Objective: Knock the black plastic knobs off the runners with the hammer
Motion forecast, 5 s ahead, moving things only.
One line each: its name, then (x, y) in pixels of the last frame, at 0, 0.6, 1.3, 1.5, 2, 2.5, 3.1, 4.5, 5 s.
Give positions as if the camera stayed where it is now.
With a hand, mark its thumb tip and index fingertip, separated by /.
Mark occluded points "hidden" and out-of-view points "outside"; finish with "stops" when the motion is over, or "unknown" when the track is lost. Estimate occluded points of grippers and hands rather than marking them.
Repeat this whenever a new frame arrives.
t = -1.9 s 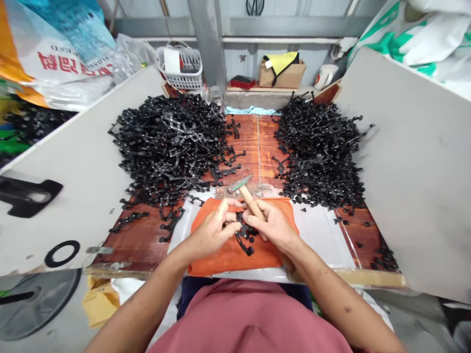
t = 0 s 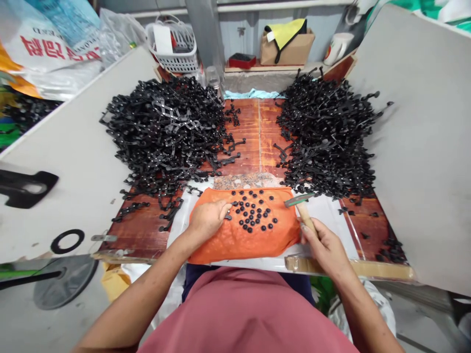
wooden-handled hammer with green head: (308, 221) (255, 205) (277, 204) (280, 212) (268, 208) (263, 200) (256, 198) (265, 195) (378, 142)
right hand: (305, 230)/(300, 231) (266, 216)/(258, 196) (282, 215)/(277, 193) (285, 223)/(280, 203) (278, 220)/(271, 200) (264, 214)/(257, 194) (260, 213)/(254, 193) (267, 206)/(261, 190) (372, 154)/(369, 149)

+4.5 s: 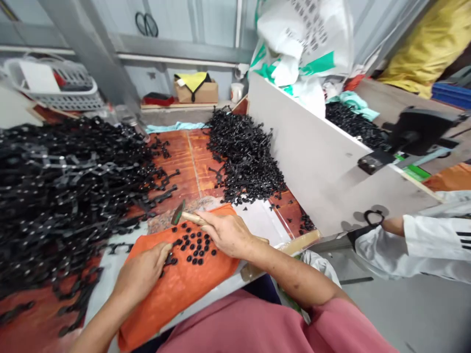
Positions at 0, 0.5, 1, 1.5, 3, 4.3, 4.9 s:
wooden-handled hammer with green head: (202, 222) (273, 155) (275, 153) (284, 158) (211, 241) (239, 226) (192, 224)
black plastic runner: hidden hidden hidden hidden (137, 268) (172, 239) (171, 239)
right hand: (205, 232)/(197, 217) (272, 164)/(271, 161) (268, 156)/(269, 158) (276, 154)/(275, 159) (207, 258)/(205, 256) (240, 234)/(239, 233) (202, 229)/(189, 215)

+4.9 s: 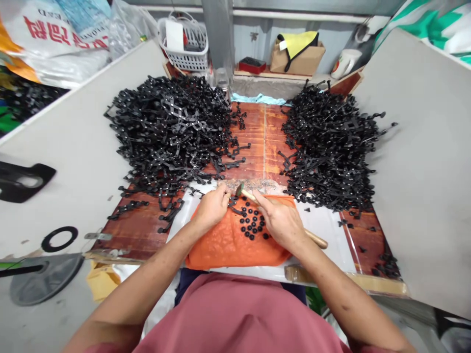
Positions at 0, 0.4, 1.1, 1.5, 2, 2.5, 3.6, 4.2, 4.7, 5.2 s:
wooden-handled hammer with green head: (258, 201) (255, 200) (314, 224) (311, 226) (266, 203) (263, 199) (306, 233) (303, 233) (304, 231) (265, 216)
black plastic runner: (233, 204) (233, 203) (237, 194) (237, 195) (237, 194) (229, 190) (228, 201) (236, 205) stops
left hand: (230, 197)/(232, 199) (229, 198)/(233, 198) (237, 199)/(240, 193) (238, 201)/(239, 194) (238, 202)/(240, 193) (223, 193)/(235, 186) (226, 205)/(221, 216) (238, 211)/(233, 217) stops
right hand: (265, 210)/(257, 192) (262, 211)/(254, 194) (316, 234)/(315, 216) (312, 234)/(311, 216) (274, 213)/(267, 195) (271, 208)/(259, 193) (311, 245)/(307, 226) (307, 243)/(304, 226) (309, 241)/(304, 223) (276, 228)/(266, 207)

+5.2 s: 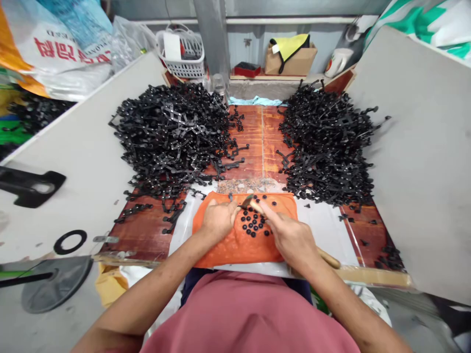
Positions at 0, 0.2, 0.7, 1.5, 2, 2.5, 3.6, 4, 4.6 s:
wooden-handled hammer with green head: (265, 214) (266, 209) (277, 207) (370, 171) (348, 187) (310, 231) (299, 247) (293, 243) (264, 235)
black plastic runner: hidden hidden hidden hidden hidden (230, 230) (236, 239) stops
left hand: (241, 212)/(236, 215) (241, 212)/(237, 215) (240, 208)/(239, 208) (245, 198)/(244, 191) (284, 201)/(288, 186) (231, 227)/(222, 242) (238, 236)/(229, 250) stops
right hand: (276, 225)/(265, 205) (277, 222)/(266, 202) (281, 221)/(276, 200) (359, 179)/(360, 182) (331, 194)/(330, 196) (303, 243)/(298, 234) (298, 257)/(295, 259) (299, 256)/(292, 240) (274, 248)/(264, 229)

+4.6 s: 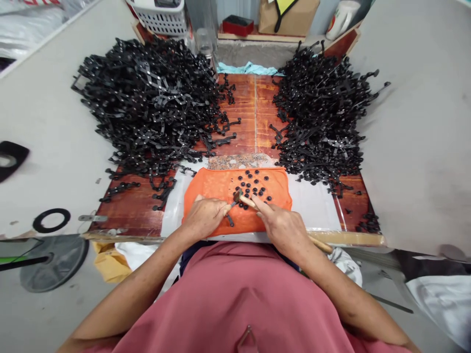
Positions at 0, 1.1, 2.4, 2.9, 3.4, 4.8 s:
wooden-handled hammer with green head: (256, 207) (288, 202) (265, 198) (253, 199) (254, 200) (260, 185)
black plastic runner: (230, 213) (226, 194) (227, 194) (227, 195) (225, 209) (235, 213)
left hand: (232, 209)/(225, 223) (226, 198)/(226, 203) (230, 199)/(226, 202) (230, 199)/(227, 203) (230, 203)/(235, 199) (242, 217)/(239, 205)
right hand: (265, 218)/(256, 202) (285, 213)/(284, 210) (275, 211)/(268, 191) (267, 211)/(254, 192) (258, 212)/(248, 188) (251, 202)/(252, 202)

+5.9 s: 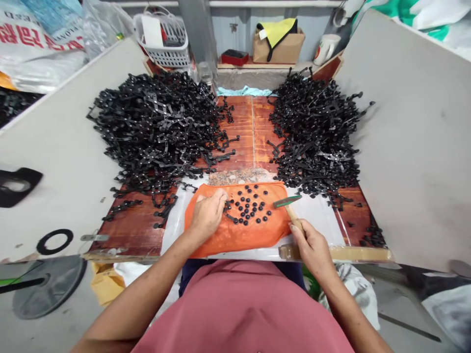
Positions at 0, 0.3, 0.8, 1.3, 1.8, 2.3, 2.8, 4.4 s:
wooden-handled hammer with green head: (294, 219) (294, 219) (291, 220) (264, 204) (254, 209) (286, 207) (304, 228) (304, 230)
left hand: (227, 200)/(227, 206) (231, 199)/(230, 205) (234, 200)/(233, 205) (234, 197)/(233, 200) (232, 198)/(231, 201) (229, 186)/(226, 190) unknown
right hand: (296, 229)/(298, 239) (296, 230)/(296, 238) (295, 230)/(292, 234) (272, 218)/(265, 198) (267, 219)/(255, 202) (291, 221)/(282, 200) (311, 241)/(300, 233) (311, 246)/(303, 230)

